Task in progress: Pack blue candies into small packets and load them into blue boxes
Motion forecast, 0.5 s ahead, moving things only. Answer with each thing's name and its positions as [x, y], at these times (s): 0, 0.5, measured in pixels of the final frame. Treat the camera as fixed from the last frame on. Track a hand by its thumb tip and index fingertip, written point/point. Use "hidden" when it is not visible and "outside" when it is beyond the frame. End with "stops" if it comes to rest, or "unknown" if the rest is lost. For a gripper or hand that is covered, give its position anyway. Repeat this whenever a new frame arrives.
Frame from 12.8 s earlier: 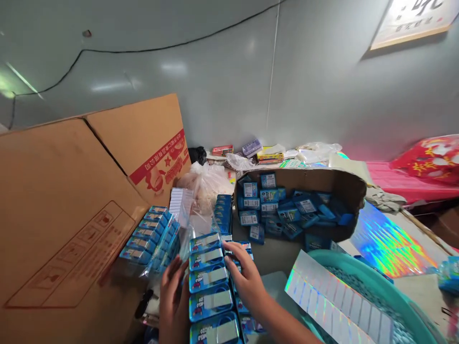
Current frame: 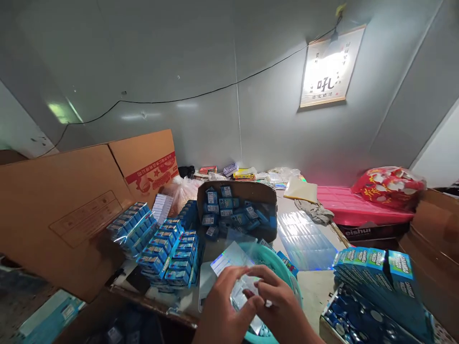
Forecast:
empty clear plastic bag: [244, 290] [247, 299]
left hand: [249, 295]/[244, 272] [235, 284]/[235, 286]
right hand: [252, 290]/[268, 308] [264, 300]/[263, 313]

